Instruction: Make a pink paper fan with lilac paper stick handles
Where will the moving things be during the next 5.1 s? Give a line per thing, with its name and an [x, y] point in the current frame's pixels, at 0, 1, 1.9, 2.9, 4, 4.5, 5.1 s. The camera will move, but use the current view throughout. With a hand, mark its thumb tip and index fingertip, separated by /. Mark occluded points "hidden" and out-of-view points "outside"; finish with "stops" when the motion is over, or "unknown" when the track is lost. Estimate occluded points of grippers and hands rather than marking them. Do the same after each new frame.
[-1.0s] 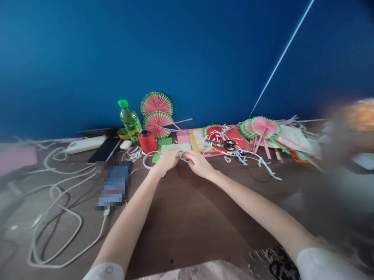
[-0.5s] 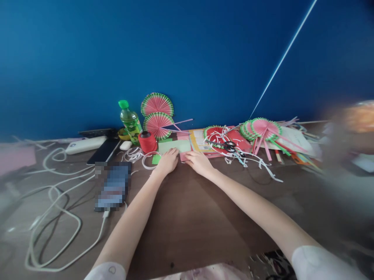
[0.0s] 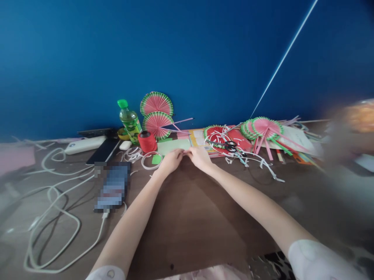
large pink paper sheet: [186, 154] [191, 154] [190, 155] [196, 155] [201, 161] [202, 166] [203, 174]
pale green paper strip: [174, 145] [174, 144] [172, 145] [174, 144] [180, 153] stops
left hand: [181, 154]/[185, 152] [190, 148]/[191, 151] [190, 147]/[191, 149] [188, 153]/[193, 156] [190, 178]/[197, 179] [190, 186]/[199, 185] [189, 203]/[201, 201]
right hand: [187, 153]/[186, 155] [191, 145]/[192, 150] [195, 150]/[193, 149] [199, 154]/[194, 150] [202, 147]/[199, 148] [197, 161]/[187, 160] [231, 158]/[219, 154]

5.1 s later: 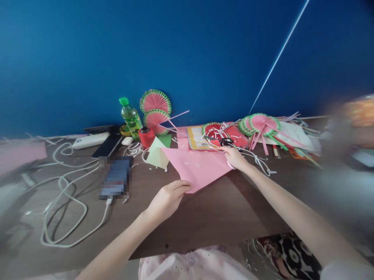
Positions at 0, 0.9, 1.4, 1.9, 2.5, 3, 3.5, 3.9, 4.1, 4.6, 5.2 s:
large pink paper sheet: [198, 167] [203, 194] [193, 188] [186, 184] [185, 185] [193, 189] [201, 209] [183, 205] [163, 184] [145, 166] [179, 178]
left hand: [181, 191]/[193, 190] [164, 231]/[185, 235] [144, 221]/[157, 221] [140, 210]/[149, 207] [141, 213]/[148, 210] [155, 219]/[162, 221] [155, 219]/[161, 222] [128, 225]/[132, 223] [94, 208]/[89, 208] [65, 226]/[57, 227] [122, 214]/[127, 206]
right hand: [226, 153]/[214, 149] [208, 167]/[201, 161] [255, 194]/[248, 187] [260, 177]/[257, 180] [281, 219]/[272, 204] [203, 200]/[189, 188] [230, 219]/[223, 197] unknown

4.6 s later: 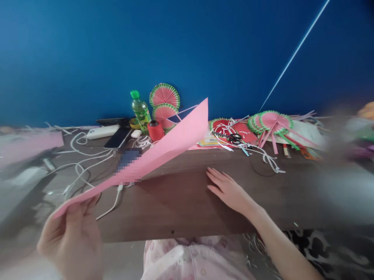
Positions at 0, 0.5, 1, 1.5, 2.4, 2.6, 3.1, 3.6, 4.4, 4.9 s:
large pink paper sheet: [155, 156] [186, 169] [176, 178] [183, 175] [186, 180] [187, 177] [195, 175] [196, 171] stops
left hand: [87, 202]/[80, 202] [134, 198]/[137, 191] [128, 204]/[131, 201] [140, 198]/[144, 195] [202, 200]/[211, 182] [205, 189]/[210, 169] [178, 179]/[180, 167] [174, 166]/[177, 159] [171, 163]/[169, 160] [171, 166]/[170, 156]
right hand: [211, 187]/[206, 175] [270, 178]/[266, 177] [244, 167]/[241, 168] [274, 212]/[271, 213] [215, 173]/[206, 176] [210, 169]/[213, 174] [214, 165]/[217, 167] [215, 161]/[209, 154] [208, 160]/[207, 155] [209, 162]/[207, 153]

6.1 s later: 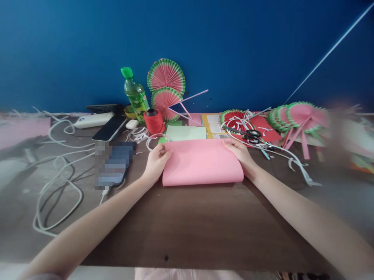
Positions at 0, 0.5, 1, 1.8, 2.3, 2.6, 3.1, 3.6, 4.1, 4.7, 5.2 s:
large pink paper sheet: [201, 163] [201, 164] [201, 165] [200, 165] [200, 165] [200, 166] [200, 168] [200, 168] [196, 169] [200, 169] [200, 171]
left hand: [173, 151]/[171, 148] [173, 150]/[174, 147] [174, 152]/[174, 148] [174, 151]/[175, 147] [173, 151]/[174, 147] [169, 153]/[173, 149] [169, 154]/[176, 149] [180, 164]/[180, 155] [180, 164]/[182, 155] [189, 193]/[195, 184] [195, 218]/[198, 194]
right hand: [221, 142]/[220, 144] [221, 146]/[217, 141] [221, 147]/[218, 142] [221, 147]/[218, 142] [221, 146]/[218, 144] [221, 149]/[219, 149] [220, 152]/[218, 150] [218, 157]/[211, 160] [212, 192]/[198, 189] [207, 203]/[199, 192] [205, 203]/[198, 191]

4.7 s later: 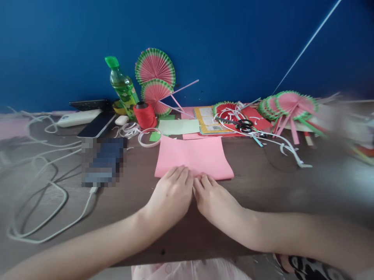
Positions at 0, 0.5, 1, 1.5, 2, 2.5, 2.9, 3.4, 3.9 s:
large pink paper sheet: [193, 158] [194, 160] [192, 161] [199, 159] [201, 159] [196, 118] [186, 128] [189, 126] [191, 126]
left hand: [183, 183]/[190, 174] [191, 208]/[193, 184] [171, 202]/[182, 181] [146, 203]/[155, 184] [194, 183]/[196, 178] [189, 123]/[191, 121] [188, 139]/[187, 140] [171, 132]/[172, 135] [179, 134]/[181, 128]
right hand: [203, 192]/[194, 182] [201, 192]/[193, 180] [238, 194]/[224, 182] [240, 192]/[229, 183] [226, 183]/[224, 178] [208, 122]/[196, 116] [195, 137]/[189, 136] [205, 133]/[198, 134] [204, 134]/[197, 134]

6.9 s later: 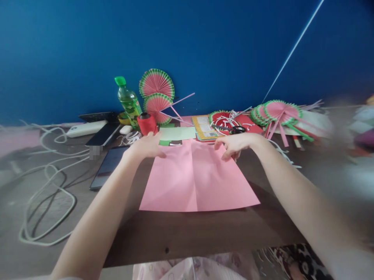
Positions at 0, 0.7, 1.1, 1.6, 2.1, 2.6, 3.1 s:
large pink paper sheet: [195, 176] [203, 185] [200, 186] stops
left hand: [165, 157]/[165, 138] [195, 165]/[193, 155] [187, 161]/[192, 151] [186, 159]/[191, 151] [189, 162]/[193, 150] [191, 162]/[192, 151] [190, 159]/[190, 150]
right hand: [223, 161]/[215, 150] [200, 154]/[197, 154] [198, 155]/[193, 148] [200, 155]/[193, 153] stops

